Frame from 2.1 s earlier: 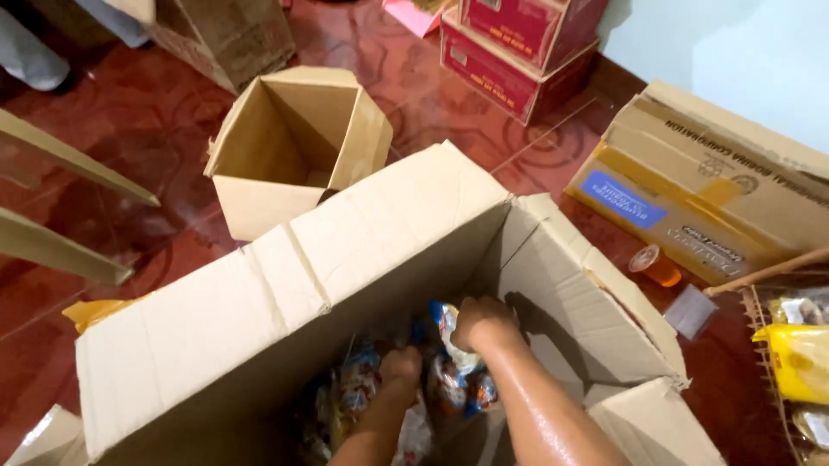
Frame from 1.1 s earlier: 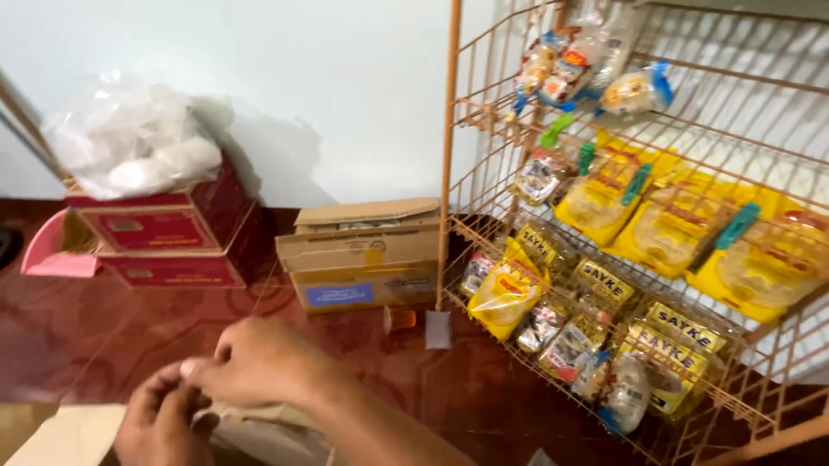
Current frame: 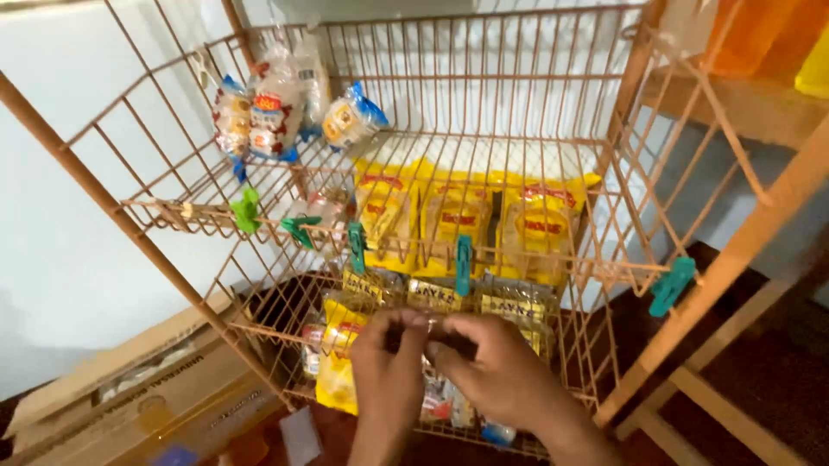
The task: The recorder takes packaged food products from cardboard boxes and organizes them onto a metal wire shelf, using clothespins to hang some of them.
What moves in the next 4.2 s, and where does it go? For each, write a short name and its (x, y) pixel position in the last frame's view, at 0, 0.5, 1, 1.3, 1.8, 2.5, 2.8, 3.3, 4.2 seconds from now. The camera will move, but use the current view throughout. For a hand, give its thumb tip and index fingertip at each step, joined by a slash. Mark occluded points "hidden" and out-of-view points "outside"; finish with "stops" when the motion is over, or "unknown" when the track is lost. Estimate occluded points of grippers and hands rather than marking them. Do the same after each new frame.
clear vermicelli bag with red label: (273, 107) (273, 107) (261, 75) (270, 86) (282, 98) (285, 90) (256, 87) (202, 76) outside
small blue-ended noodle packet with yellow print: (351, 118) (351, 118) (333, 122) (331, 126) (352, 112) (356, 104) (344, 99) (340, 118) outside
left hand: (416, 316)/(418, 316) (279, 111)/(273, 113) (282, 100)/(248, 84) (299, 123)/(252, 97) (286, 123)/(245, 108) (290, 114)/(262, 98) (265, 117)/(239, 107) (217, 117)/(183, 104) outside
right hand: (427, 347)/(422, 335) (295, 117)/(323, 129) (333, 119)/(363, 85) (332, 136)/(343, 90) (348, 129)/(356, 101) (351, 114)/(361, 97) (344, 123)/(353, 88) (346, 127)/(353, 85) outside

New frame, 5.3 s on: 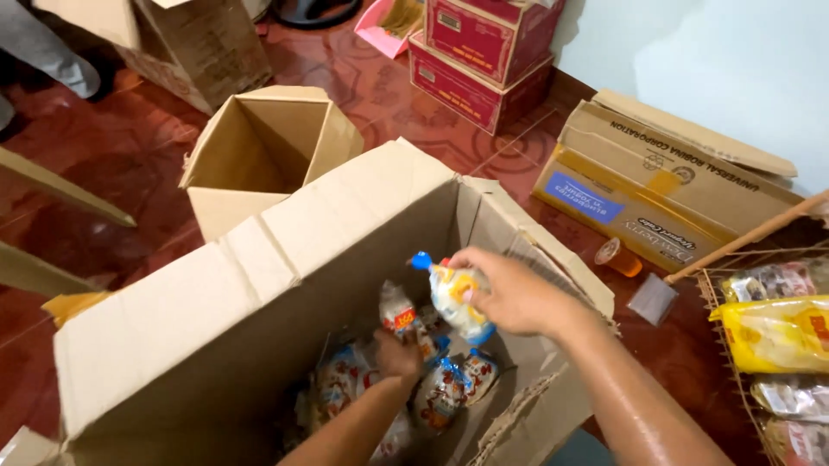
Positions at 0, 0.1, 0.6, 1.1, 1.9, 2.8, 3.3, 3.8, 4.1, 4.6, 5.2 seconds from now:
clear vermicelli bag with red label: (399, 315) (390, 317) (382, 312) hidden hidden hidden hidden hidden hidden hidden hidden
small blue-ended noodle packet with yellow print: (457, 299) (454, 307) (435, 303) (413, 329) (456, 346) hidden hidden hidden hidden hidden hidden
left hand: (410, 327)/(389, 332) (406, 335)/(382, 340) (386, 306)/(379, 311) (377, 329)/(375, 333) (427, 275)/(428, 268) outside outside outside outside outside outside
right hand: (463, 293)/(452, 267) (460, 303)/(448, 278) (436, 294)/(427, 270) (422, 324)/(415, 304) (448, 273)/(446, 264) outside outside outside outside outside outside

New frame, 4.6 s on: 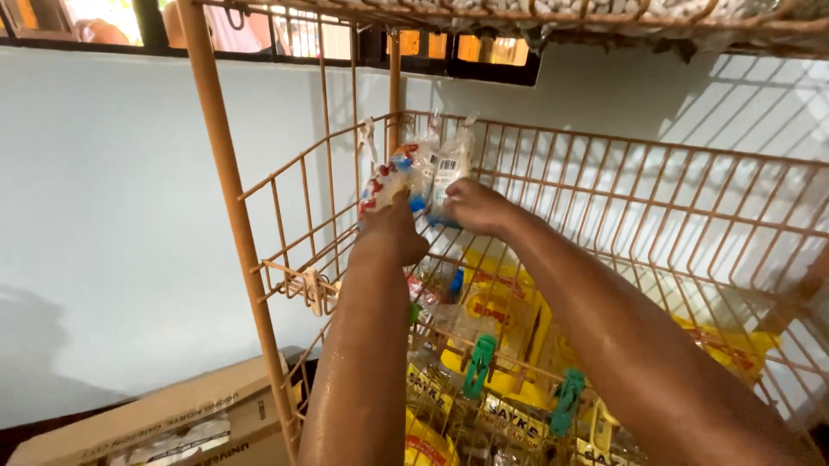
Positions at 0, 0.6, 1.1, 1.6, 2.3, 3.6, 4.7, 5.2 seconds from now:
small blue-ended noodle packet with red and yellow print: (387, 189) (405, 208) (409, 209) (431, 221) (430, 170) hidden hidden hidden
clear vermicelli bag with barcode: (451, 172) (455, 195) (469, 204) (469, 202) (507, 194) hidden hidden hidden
left hand: (415, 247)/(403, 193) (405, 241)/(387, 198) (409, 243)/(383, 198) (423, 240)/(390, 212) (423, 195)/(392, 178) unknown
right hand: (444, 204)/(449, 190) (443, 189)/(449, 196) (446, 209)/(465, 185) (471, 221)/(489, 198) (490, 230)/(530, 212) unknown

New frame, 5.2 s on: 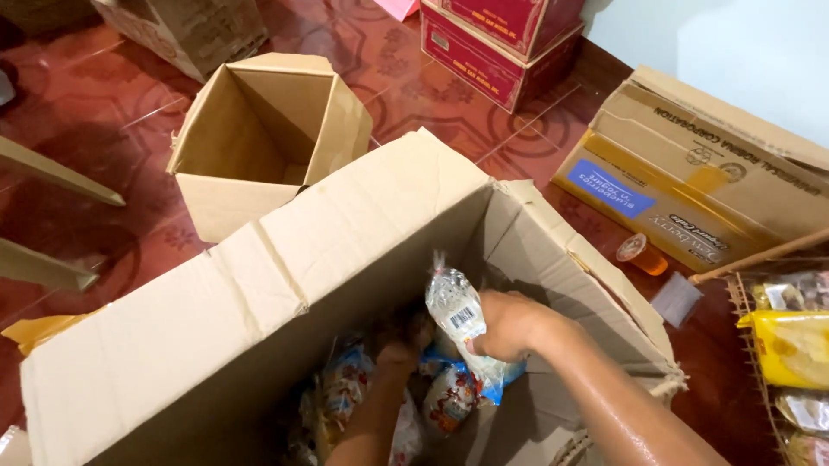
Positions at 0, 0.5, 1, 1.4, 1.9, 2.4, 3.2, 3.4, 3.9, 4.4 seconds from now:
clear vermicelli bag with barcode: (462, 320) (453, 321) (523, 356) hidden hidden hidden hidden hidden hidden hidden
left hand: (414, 335)/(403, 316) (409, 322)/(402, 315) (466, 283)/(478, 289) outside outside outside outside outside outside outside
right hand: (471, 351)/(482, 323) (464, 334)/(473, 315) (506, 275)/(503, 273) outside outside outside outside outside outside outside

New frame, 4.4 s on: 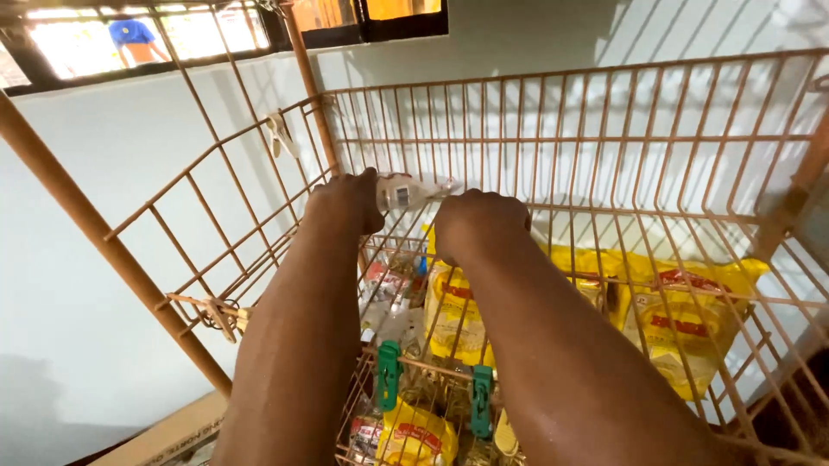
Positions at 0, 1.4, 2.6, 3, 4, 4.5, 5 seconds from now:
clear vermicelli bag with red label and blue base: (403, 194) (361, 187) hidden hidden hidden hidden hidden
left hand: (366, 221)/(367, 172) (366, 228)/(310, 199) unknown
right hand: (458, 250)/(463, 225) (380, 205)/(410, 198) unknown

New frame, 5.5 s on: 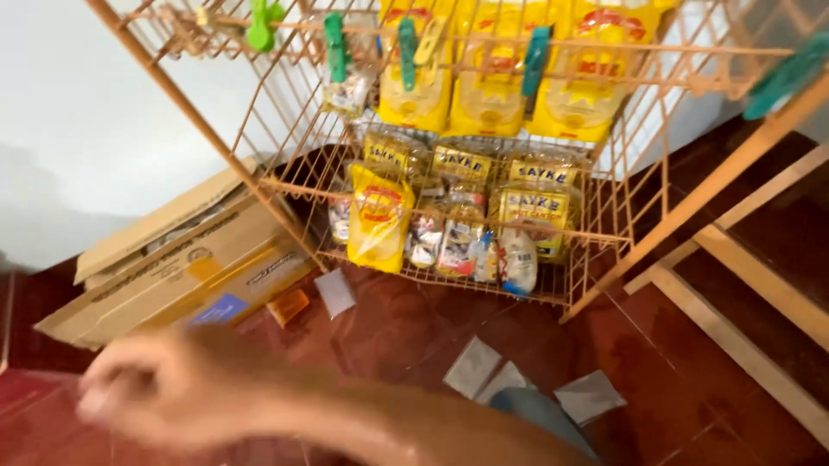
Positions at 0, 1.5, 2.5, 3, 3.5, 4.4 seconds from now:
yellow Hobe noodle pack: (596, 65) (594, 75) (581, 110) (573, 129) (580, 140) (473, 152)
left hand: (92, 421)/(90, 415) (540, 180)/(534, 145) (533, 145)/(515, 122) (535, 149)/(527, 139) (539, 152)/(530, 126) (470, 190)/(441, 168)
right hand: (115, 404)/(130, 390) (592, 115)/(613, 107) (611, 115)/(612, 118) (599, 120)/(619, 123) (588, 151)/(602, 145) (505, 167)/(520, 139)

